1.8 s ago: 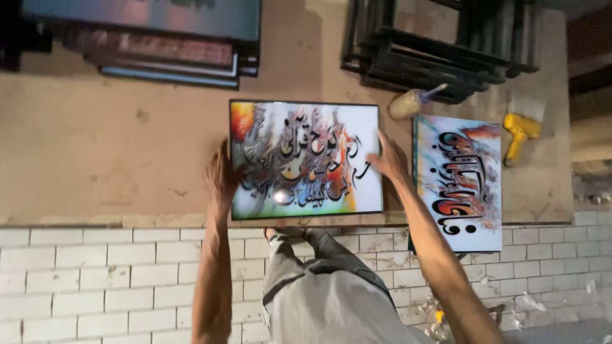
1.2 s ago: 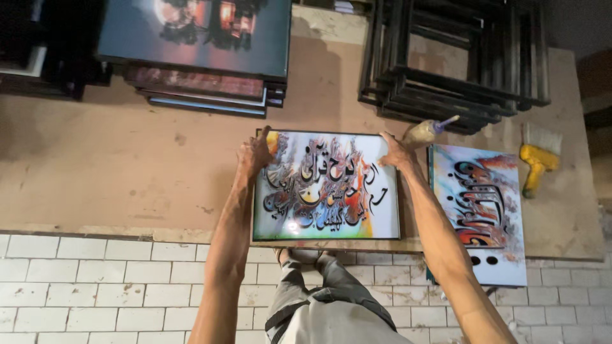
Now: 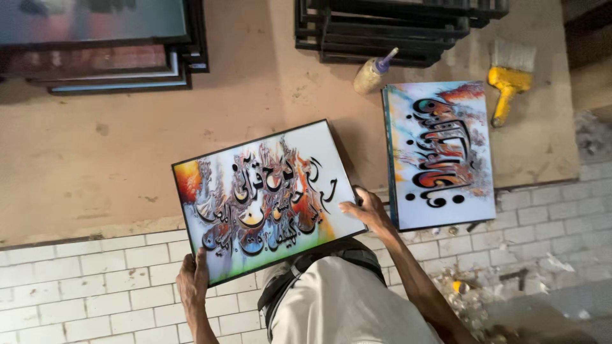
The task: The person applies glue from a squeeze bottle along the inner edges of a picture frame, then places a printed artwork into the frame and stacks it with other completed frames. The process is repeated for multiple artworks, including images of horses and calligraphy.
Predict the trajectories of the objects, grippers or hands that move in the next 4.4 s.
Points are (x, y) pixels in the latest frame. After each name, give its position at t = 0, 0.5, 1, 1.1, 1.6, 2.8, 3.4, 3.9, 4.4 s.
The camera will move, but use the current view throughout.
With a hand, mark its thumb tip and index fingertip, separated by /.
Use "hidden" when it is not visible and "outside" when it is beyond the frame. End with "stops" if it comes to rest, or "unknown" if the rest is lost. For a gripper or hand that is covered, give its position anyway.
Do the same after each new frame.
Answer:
framed multicolour calligraphy picture with green edge: (269, 201) (223, 165) outside outside outside outside stops
thin black picture frame: outside outside outside outside outside outside outside (286, 104) (292, 135)
glue squeeze bottle with purple nozzle: (371, 75) (371, 75) (371, 75) (371, 75) (371, 75) (371, 75) (386, 105) (514, 206) (383, 137)
left hand: (201, 250)/(200, 263) (158, 232)/(160, 240) (167, 148)/(162, 130) (178, 125)/(172, 110) (184, 72)/(171, 66) (180, 77)/(180, 84) (339, 10)/outside (237, 186)/(244, 179) (243, 206)/(243, 200)
right hand: (340, 207)/(347, 199) (316, 163)/(320, 151) outside outside outside (386, 98)/(352, 94) (405, 99)/(388, 92) (516, 217)/(504, 190) (385, 152)/(378, 123)

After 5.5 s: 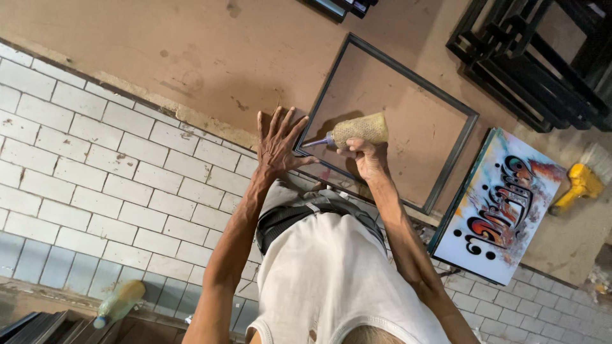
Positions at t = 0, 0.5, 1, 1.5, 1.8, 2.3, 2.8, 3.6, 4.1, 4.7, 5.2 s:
thin black picture frame: (385, 122) (387, 124) (385, 129) (384, 137) (385, 136) (383, 135) (374, 135) (367, 135) (362, 138) (358, 134) (364, 134)
glue squeeze bottle with purple nozzle: (356, 132) (351, 140) (368, 116) (393, 69) (401, 51) (398, 72) (466, 119) (498, 131) (441, 174) (421, 231) (425, 187)
left hand: (318, 163)/(305, 118) (318, 166)/(304, 120) (318, 165)/(296, 118) (318, 169)/(295, 123) (319, 168)/(296, 124) (315, 165)/(306, 126) (309, 163)/(301, 123) (301, 167)/(297, 124) stops
right hand: (352, 141)/(355, 130) (344, 151)/(353, 128) (359, 125)/(365, 107) (383, 76)/(392, 65) (389, 56)/(400, 47) (379, 80)/(408, 57) (445, 119)/(470, 109) (476, 131)/(505, 117) (428, 182)/(449, 158) (407, 236)/(426, 213) (412, 202)/(423, 180)

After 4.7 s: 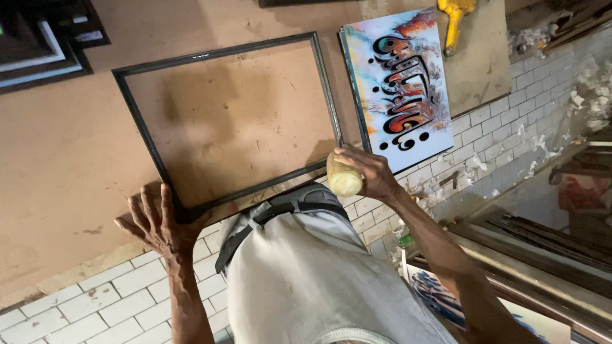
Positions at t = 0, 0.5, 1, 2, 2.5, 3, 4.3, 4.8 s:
glue squeeze bottle with purple nozzle: (343, 176) (320, 131) (171, 168) (348, 121) (304, 90) (312, 88) (352, 26) (336, 16)
left hand: (215, 207)/(165, 184) (213, 206)/(167, 182) (218, 198)/(167, 180) (213, 204)/(162, 184) (213, 204)/(163, 183) (214, 207)/(164, 185) (201, 200)/(158, 182) (167, 182)/(158, 187)
right hand: (338, 184)/(336, 156) (321, 151)/(316, 123) (177, 188)/(167, 152) (343, 139)/(343, 120) (310, 110)/(308, 84) (319, 107)/(318, 86) (356, 11)/(343, 21) outside/(307, 8)

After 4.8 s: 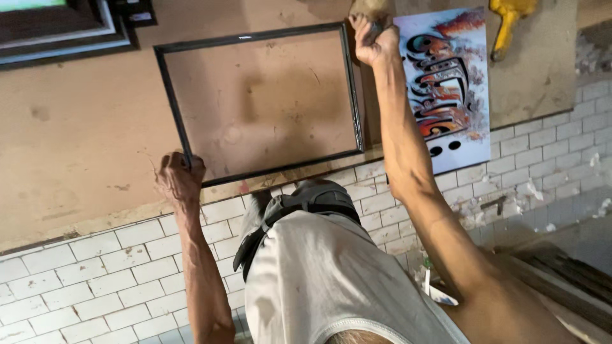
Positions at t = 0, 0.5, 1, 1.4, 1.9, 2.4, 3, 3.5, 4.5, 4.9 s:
thin black picture frame: (263, 102) (244, 104) (246, 118) (252, 111) (237, 113) (256, 112) stops
left hand: (194, 158)/(185, 161) (177, 155)/(160, 127) (197, 164)/(176, 135) (195, 173)/(177, 144) (166, 169)/(160, 163) (335, 162)/(334, 149) (355, 180)/(353, 167) (345, 193)/(343, 180) (410, 177)/(403, 140) (411, 177)/(405, 137)
right hand: outside/(342, 2) (372, 108)/(341, 96) (377, 129)/(347, 124) (381, 163)/(361, 154) (488, 146)/(504, 112) (487, 139)/(513, 99) (482, 152)/(509, 115) (489, 142)/(495, 121) (455, 13)/(456, 1) (465, 10)/(466, 6)

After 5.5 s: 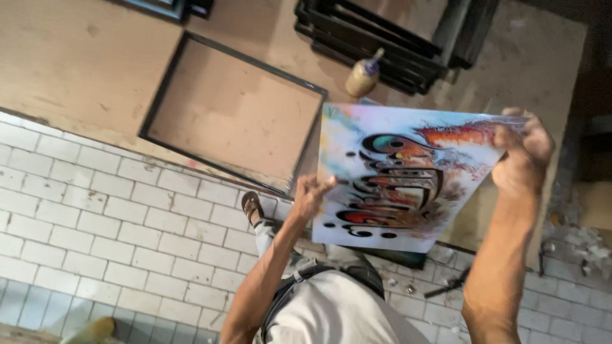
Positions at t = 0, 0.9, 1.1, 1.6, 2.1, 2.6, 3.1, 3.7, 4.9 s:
white print with bold black and orange calligraphy: (406, 179) (267, 144) (258, 137) (232, 93) (235, 92) (257, 130) (255, 128) (242, 124) (246, 123)
left hand: (332, 181)/(317, 194) (167, 167)/(171, 156) (167, 148)/(165, 138) (158, 105)/(152, 98) (149, 109)/(153, 102) (177, 132)/(167, 118) (173, 128)/(165, 116) (174, 133)/(165, 118) (187, 165)/(180, 120)
right hand: (499, 139)/(505, 125) (339, 191)/(354, 177) (324, 183)/(337, 165) unknown

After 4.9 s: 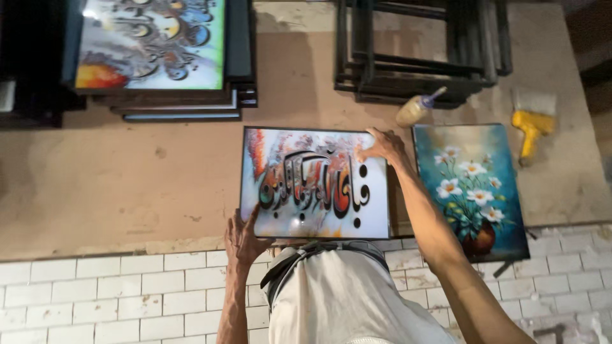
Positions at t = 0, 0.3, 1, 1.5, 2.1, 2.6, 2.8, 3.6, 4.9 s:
thin black picture frame: (316, 183) (314, 188) (300, 205) (296, 210) (177, 58) (159, 8) (158, 12) (165, 15) (163, 22)
white print with bold black and orange calligraphy: (316, 183) (315, 187) (300, 203) (298, 209) (191, 59) (172, 11) (170, 14) (170, 16) (163, 22)
left hand: (272, 241)/(258, 202) (277, 246)/(253, 205) (229, 256)/(237, 257) (216, 256)/(219, 257) (49, 110)/(68, 124) (45, 8)/(59, 41) (39, 41)/(56, 58) (74, 80)/(77, 88) (108, 150)/(111, 145)
right hand: (358, 159)/(367, 128) (354, 160)/(361, 127) (364, 211)/(372, 192) (379, 242)/(371, 227) (305, 128)/(303, 115) (263, 59)/(262, 55) (269, 61)/(270, 57) (266, 61)/(268, 56) (353, 133)/(350, 130)

